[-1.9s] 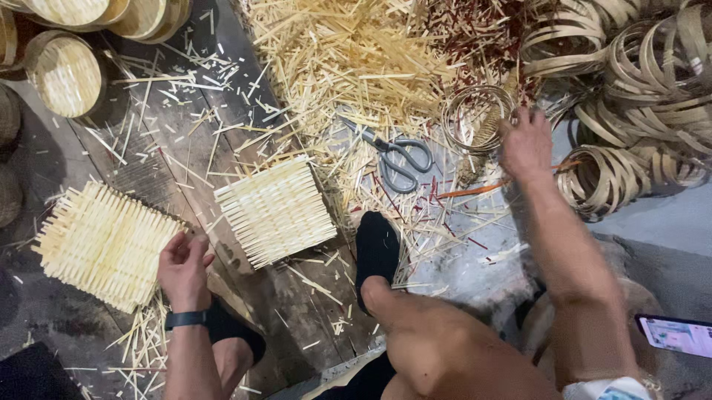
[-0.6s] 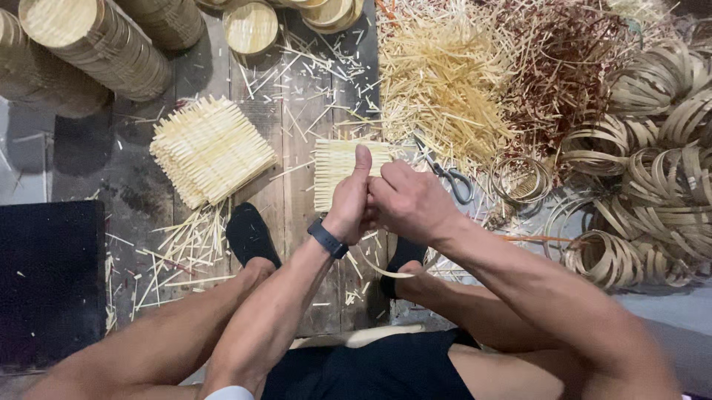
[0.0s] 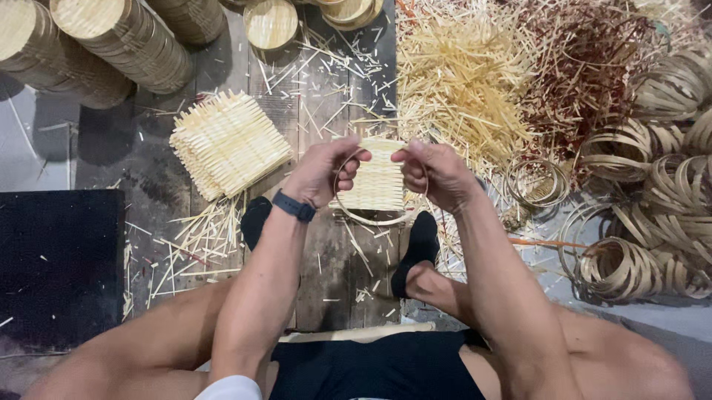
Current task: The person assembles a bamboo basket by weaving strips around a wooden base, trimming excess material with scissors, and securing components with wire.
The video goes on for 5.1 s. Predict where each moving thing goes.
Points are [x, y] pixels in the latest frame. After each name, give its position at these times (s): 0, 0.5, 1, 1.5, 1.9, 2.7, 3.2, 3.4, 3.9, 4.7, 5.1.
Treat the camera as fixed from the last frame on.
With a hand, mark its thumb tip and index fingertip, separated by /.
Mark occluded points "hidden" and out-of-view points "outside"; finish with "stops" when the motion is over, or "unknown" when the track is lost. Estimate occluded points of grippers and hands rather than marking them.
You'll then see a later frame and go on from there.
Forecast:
woven bamboo mat: [373, 178] [373, 178] [373, 178] [373, 178] [373, 178] [373, 178] [373, 178] [373, 178] [373, 178] [362, 170] [356, 175]
thin bamboo ring: [380, 183] [374, 180] [361, 170] [358, 166] [351, 171] [344, 170] [344, 176] [342, 175] [347, 178] [354, 180] [349, 186]
left hand: [349, 139]/[352, 153] [343, 133]/[342, 147] [319, 127]/[317, 145] [325, 133]/[328, 144] [324, 162]/[319, 158] [318, 166]/[313, 160] [317, 172]/[311, 168] [316, 171]/[310, 167] [325, 163]/[320, 158] [353, 147]/[353, 147] [348, 151]/[344, 157]
right hand: [417, 142]/[398, 162] [409, 136]/[402, 167] [404, 156]/[395, 182] [397, 155]/[390, 155] [378, 164]/[381, 163] [372, 166]/[375, 164] [371, 171]/[375, 168] [370, 173]/[374, 169] [376, 170]/[378, 180] [370, 181]/[367, 195] [363, 165]/[368, 178]

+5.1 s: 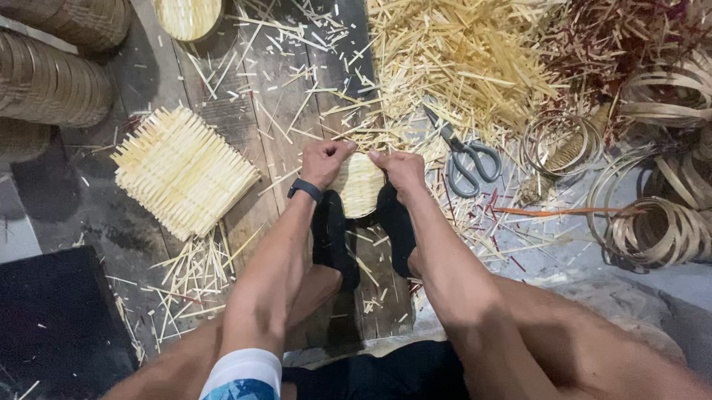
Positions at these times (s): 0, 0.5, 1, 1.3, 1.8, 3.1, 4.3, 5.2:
gray metal scissors: [462, 149] [462, 149] [465, 156] [454, 159] [481, 176] [413, 166] [406, 168] [404, 170]
round wooden block with handle: hidden [363, 179] [348, 186] [346, 177] [360, 175] [370, 180] [361, 181] [356, 183]
left hand: [350, 145]/[348, 149] [355, 164]/[353, 142] [362, 204]/[344, 183] [366, 183]/[356, 161] [377, 189]/[351, 153] [366, 197]/[377, 160] [379, 189]/[355, 157] [362, 199]/[355, 164]
right hand: [371, 157]/[380, 170] [504, 122]/[533, 114] [468, 184]/[484, 166] [462, 191]/[469, 173] [457, 189]/[461, 202] [432, 175]/[446, 167] [418, 181]/[435, 166] [420, 174]/[434, 165]

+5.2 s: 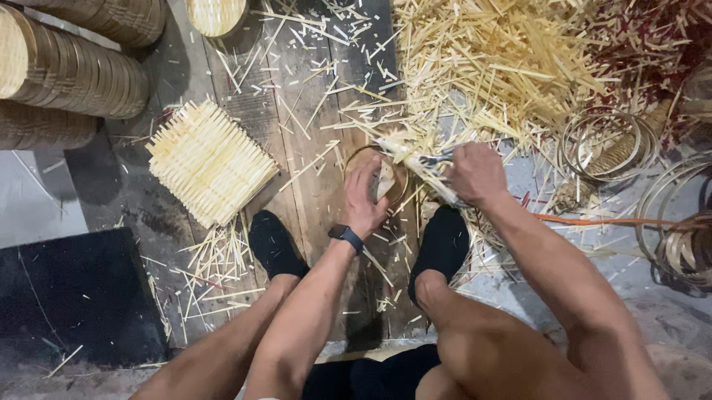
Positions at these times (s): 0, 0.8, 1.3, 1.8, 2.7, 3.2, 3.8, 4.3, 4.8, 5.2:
gray metal scissors: [431, 167] [430, 162] [448, 157] [457, 158] [486, 141] [496, 151] stops
thin bamboo ring: [378, 178] [380, 174] [383, 173] [385, 177] [390, 185] [395, 179] [389, 187] [390, 186] [388, 191] [387, 194]
round wooden block with handle: [379, 179] [383, 178] [384, 176] [385, 180] [392, 186] [392, 186] [390, 188] [398, 197] [402, 205] [406, 216]
left hand: [382, 197]/[377, 161] [396, 192]/[374, 158] [393, 194]/[370, 157] [382, 200]/[380, 154] [376, 159]/[370, 153] [385, 149]/[388, 149] [366, 198]/[371, 195] [369, 195]/[364, 192] [382, 177]/[386, 170] [378, 173]/[384, 167]
right hand: [447, 172]/[463, 163] [442, 174]/[463, 156] [466, 169]/[480, 158] [467, 169]/[484, 164] [476, 145]/[491, 144] [416, 170]/[418, 173] [418, 191]/[419, 196] [417, 184]/[423, 185] [401, 205]/[412, 186] [402, 204]/[403, 205]

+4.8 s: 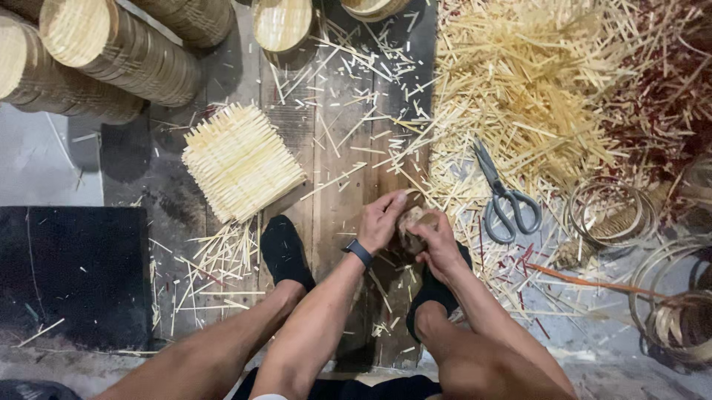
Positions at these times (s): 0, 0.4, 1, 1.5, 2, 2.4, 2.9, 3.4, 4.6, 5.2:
woven bamboo mat: [402, 212] [403, 214] [288, 19] stops
woven bamboo mat: [243, 161] [243, 161] [243, 161] [243, 161] [244, 154] [235, 143] [394, 199] stops
thin bamboo ring: [403, 212] [401, 215] [284, 18] [278, 11] hidden hidden hidden hidden hidden hidden
round wooden block with handle: [416, 227] [421, 237] [459, 236] [410, 215] [393, 203] [396, 200] hidden hidden hidden hidden
left hand: [401, 197]/[403, 192] [395, 194]/[399, 190] [283, 68]/[287, 63] [395, 205]/[394, 204] [281, 194]/[251, 156] [244, 153]/[242, 143] [389, 232]/[387, 215] [362, 203]/[358, 196] [330, 191]/[316, 179] [328, 192]/[314, 178]
right hand: [415, 226]/[424, 211] [419, 225]/[417, 227] [469, 236]/[465, 221] [438, 207]/[423, 201] [422, 213]/[416, 217] [438, 209]/[431, 212] [429, 203]/[427, 212] [435, 202]/[430, 210] [582, 252]/[617, 228] [593, 242]/[597, 235]

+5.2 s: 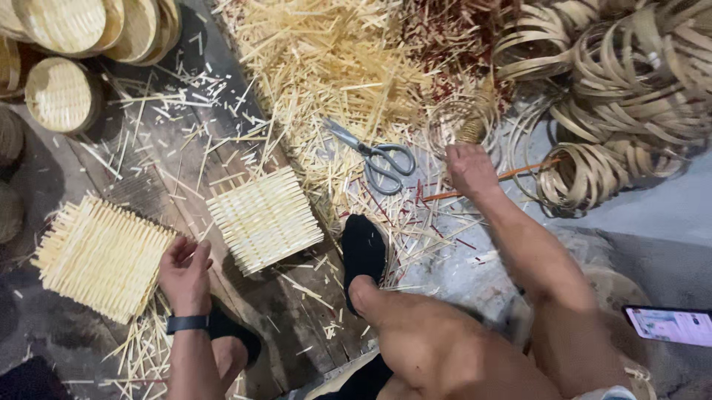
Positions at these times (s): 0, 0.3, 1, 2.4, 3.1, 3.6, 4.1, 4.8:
thin bamboo ring: [458, 124] [469, 131] [294, 313] [261, 228] [273, 215] [271, 213] [272, 215] [280, 217]
left hand: [204, 245]/[185, 239] [246, 223]/[222, 206] [218, 225]/[246, 268] [208, 215]/[220, 223] [242, 224]/[235, 222] [242, 224]/[234, 222] [240, 224]/[236, 222] [247, 224]/[240, 222]
right hand: [452, 161]/[451, 154] [444, 159]/[422, 143] [251, 292]/[233, 282] [285, 204]/[289, 210] [301, 199]/[306, 192] [300, 198]/[302, 191] [301, 197]/[303, 192] [302, 198]/[309, 192]

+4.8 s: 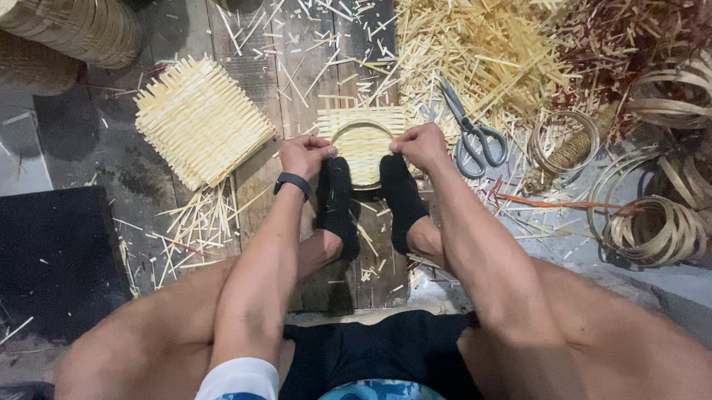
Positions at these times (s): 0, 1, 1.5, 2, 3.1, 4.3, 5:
gray metal scissors: [471, 130] [471, 130] [471, 130] [471, 130] [431, 153] [432, 146] [419, 140]
round wooden block with handle: hidden hidden hidden [362, 163] [381, 142] stops
left hand: [333, 149]/[327, 144] [364, 119]/[360, 121] [363, 116]/[363, 118] [351, 203]/[360, 193] [382, 156]/[371, 121] [394, 157]/[375, 120] [398, 162]/[390, 124]
right hand: [392, 145]/[399, 143] [386, 129]/[390, 132] [398, 121]/[400, 132] [497, 170]/[504, 167] [430, 168]/[446, 150] [444, 156]/[454, 148] [433, 155]/[454, 140]

